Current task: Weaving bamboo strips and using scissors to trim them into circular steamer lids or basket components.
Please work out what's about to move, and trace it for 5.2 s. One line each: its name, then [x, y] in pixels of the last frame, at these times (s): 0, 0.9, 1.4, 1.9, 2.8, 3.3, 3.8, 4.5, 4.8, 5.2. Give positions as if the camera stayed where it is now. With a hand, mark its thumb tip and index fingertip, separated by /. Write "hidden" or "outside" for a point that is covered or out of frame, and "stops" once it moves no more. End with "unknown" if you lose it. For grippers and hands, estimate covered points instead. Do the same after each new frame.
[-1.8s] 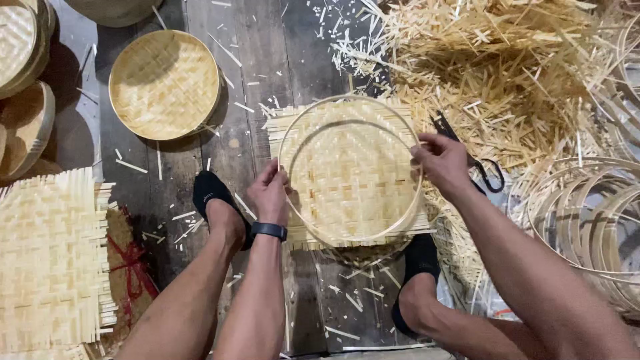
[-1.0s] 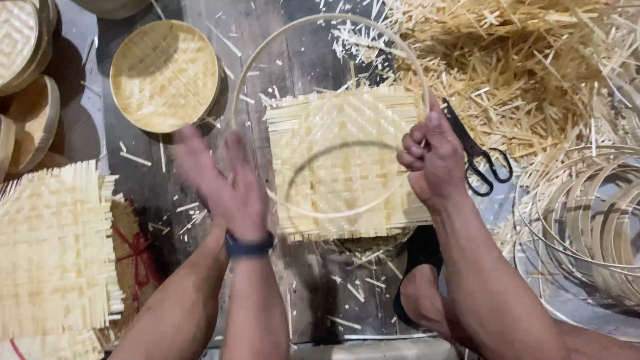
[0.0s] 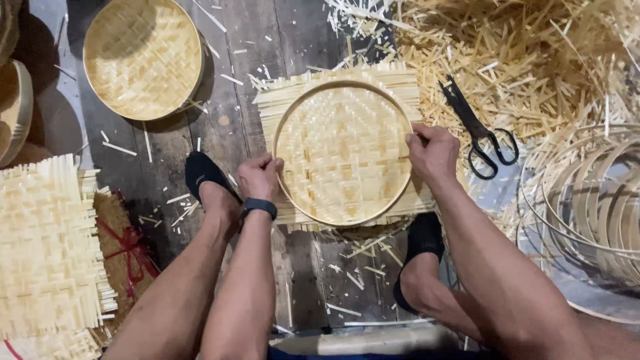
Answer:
thin bamboo hoop: [344, 153] [345, 156] [350, 156] [357, 120] [354, 137] [352, 159] [358, 122] [357, 146] [365, 180] [357, 178]
woven bamboo mat: [343, 149] [343, 149] [343, 149] [359, 113] [354, 135] [352, 159] [358, 122] [355, 137] [365, 182] [357, 180]
round wooden mold: hidden hidden hidden hidden hidden hidden hidden [362, 159] [362, 180] [355, 177]
left hand: [277, 160]/[269, 156] [280, 158]/[276, 160] [287, 142]/[275, 134] [337, 71]/[337, 67] [327, 82]/[322, 97] [290, 104]/[291, 122] [252, 113]/[253, 128] [240, 161]/[264, 153] [294, 164]/[292, 155] [378, 135]/[325, 139]
right hand: [410, 136]/[415, 125] [410, 137]/[415, 137] [399, 148]/[410, 134] [325, 213]/[319, 175] [394, 87]/[391, 109] [421, 87]/[436, 89] [501, 104]/[505, 120] [475, 132]/[442, 136] [439, 152]/[418, 165] [485, 166]/[500, 148]

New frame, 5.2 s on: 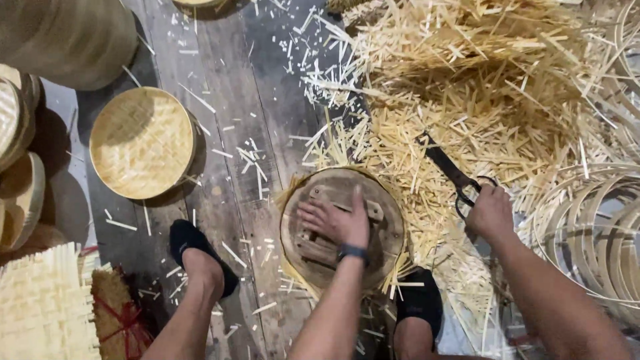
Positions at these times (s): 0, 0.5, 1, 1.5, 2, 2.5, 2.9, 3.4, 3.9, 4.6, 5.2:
black scissors: [461, 181] [440, 202] [422, 197] [411, 189] [407, 187] [409, 188] [423, 193] [415, 188] [416, 191] [412, 185] [418, 189]
left hand: [360, 187]/[310, 194] [384, 220]/[349, 188] [384, 243]/[363, 195] [379, 259]/[377, 209] [391, 221]/[348, 207] [388, 243]/[358, 210] [381, 261]/[367, 220] [368, 275]/[370, 229] [397, 223]/[344, 195] [393, 236]/[349, 189] [378, 259]/[365, 201]
right hand: [475, 206]/[486, 189] [445, 223]/[469, 211] [428, 218]/[452, 204] [432, 209]/[448, 195] [425, 208]/[440, 191] [422, 206]/[447, 197] [435, 208]/[454, 199] [435, 210]/[451, 196] [434, 211]/[455, 195] [433, 201]/[447, 191] [445, 211]/[453, 201]

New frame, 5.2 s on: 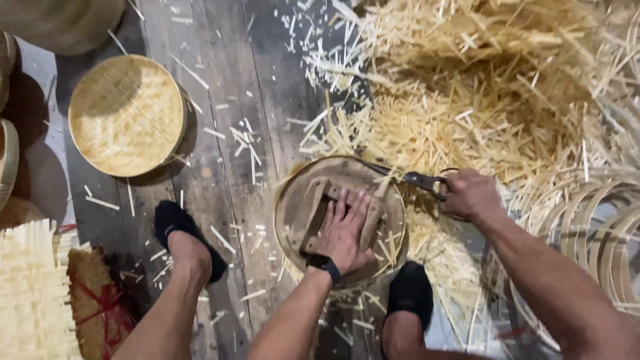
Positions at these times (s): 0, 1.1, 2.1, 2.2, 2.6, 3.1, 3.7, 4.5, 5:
round wooden mold: [340, 221] [336, 216] [341, 225] [344, 225] [337, 228] [344, 237] [335, 229] [337, 213] [341, 203]
black scissors: [417, 180] [416, 179] [417, 184] [407, 177] [447, 162] [462, 171] stops
left hand: [373, 249]/[363, 190] [375, 238]/[346, 199] [351, 271]/[364, 225] [351, 269]/[365, 226] [347, 262]/[358, 236] [362, 172]/[353, 172] [288, 192]/[284, 193] [281, 229]/[281, 231] [294, 241]/[286, 242]
right hand: [442, 203]/[450, 192] [443, 188]/[457, 186] [447, 206]/[455, 191] [424, 199]/[445, 183] [456, 190]/[477, 191] [394, 223]/[398, 224] [393, 238]/[395, 235] [394, 226]/[399, 218] [398, 226]/[403, 226]

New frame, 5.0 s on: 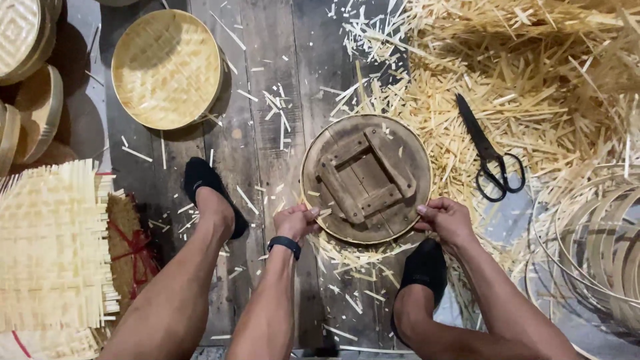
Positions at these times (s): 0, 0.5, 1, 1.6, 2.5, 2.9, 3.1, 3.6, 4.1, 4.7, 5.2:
thin bamboo hoop: [366, 179] [369, 178] [367, 164] [334, 183] outside stops
woven bamboo mat: [366, 179] [369, 178] [358, 162] [334, 183] outside stops
round wooden mold: [366, 179] [367, 177] [380, 162] [449, 245] [381, 181] [370, 191] [370, 191] [370, 191] [370, 191] hidden hidden
woven bamboo mat: [52, 248] [52, 248] [52, 248] [52, 248] [21, 248] [174, 92] [372, 190] [365, 183] [382, 177] [361, 179] [361, 187]
left hand: [315, 211]/[307, 211] [344, 234]/[337, 236] [343, 201]/[326, 194] [321, 235]/[326, 233] [204, 167]/[179, 151] [269, 199]/[271, 174] [351, 260]/[369, 238] [301, 189]/[286, 194] [366, 229]/[367, 225] [305, 191]/[295, 195] [306, 196]/[297, 195]
right hand: [421, 208]/[426, 209] [419, 210]/[424, 214] [384, 164]/[375, 156] [517, 239]/[488, 220] [424, 198]/[425, 196] [443, 203]/[438, 207] [460, 184]/[440, 192] [428, 186]/[452, 172] [371, 210]/[368, 187] [367, 215]/[365, 183] [619, 315]/[624, 308]

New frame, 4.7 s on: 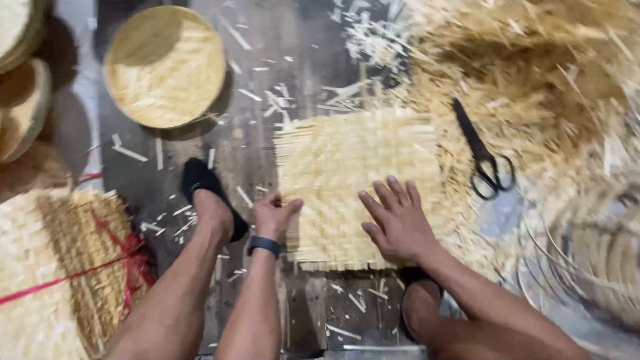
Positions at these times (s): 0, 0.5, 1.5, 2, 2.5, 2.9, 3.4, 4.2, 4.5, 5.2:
woven bamboo mat: [358, 188] [355, 196] [374, 203] [374, 203] [374, 203] [374, 203] [374, 203] [374, 203] [368, 192] [372, 181]
thin bamboo hoop: hidden outside [556, 161] [426, 123] [380, 163] [365, 184] [363, 180] [363, 182] [366, 195] [369, 194]
left hand: [300, 202]/[289, 206] [299, 207]/[290, 206] [356, 146]/[346, 124] [295, 195]/[329, 172] [277, 163]/[289, 152] [297, 189]/[291, 177] [297, 185]/[294, 181] [298, 184]/[292, 180] [342, 145]/[337, 126] [355, 119]/[350, 126]
right hand: [366, 224]/[363, 192] [598, 308]/[602, 301] [622, 312]/[597, 287] [452, 247]/[441, 236] [471, 163]/[480, 139] [430, 172]/[433, 156] [427, 170]/[434, 162] [431, 171]/[435, 167] [371, 222]/[389, 190] [369, 128]/[369, 125]

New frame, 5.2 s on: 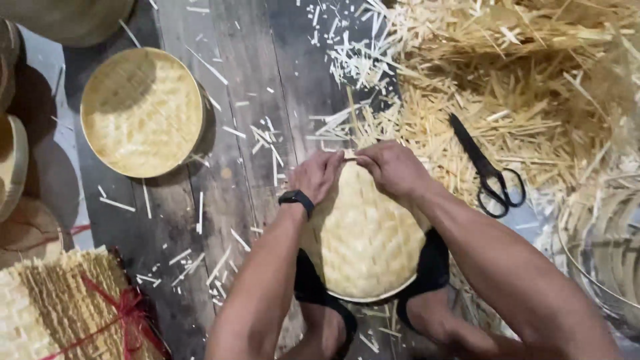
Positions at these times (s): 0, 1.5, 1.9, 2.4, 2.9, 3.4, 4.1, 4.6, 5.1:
black scissors: [486, 171] [486, 171] [486, 171] [486, 171] [481, 184] [472, 224] [433, 197] stops
woven bamboo mat: [364, 225] [355, 216] [359, 231] [366, 233] [365, 248] [365, 235] [367, 234] [368, 238] [361, 244]
thin bamboo hoop: [364, 228] [355, 216] [359, 232] [366, 232] [365, 247] [365, 233] [367, 233] [368, 237] [361, 243]
left hand: [341, 149]/[338, 153] [251, 214]/[261, 220] [277, 222]/[300, 222] [271, 217]/[290, 222] [376, 209]/[317, 218] [412, 231]/[376, 195] [408, 243]/[381, 199] [394, 260]/[397, 211] [374, 269]/[398, 235]
right hand: [357, 162]/[357, 157] [556, 169]/[555, 177] [442, 211]/[432, 223] [462, 202]/[435, 211] [495, 225]/[512, 205] [476, 250]/[498, 242] [452, 220]/[466, 210] [448, 213]/[474, 214] [451, 209]/[469, 201]

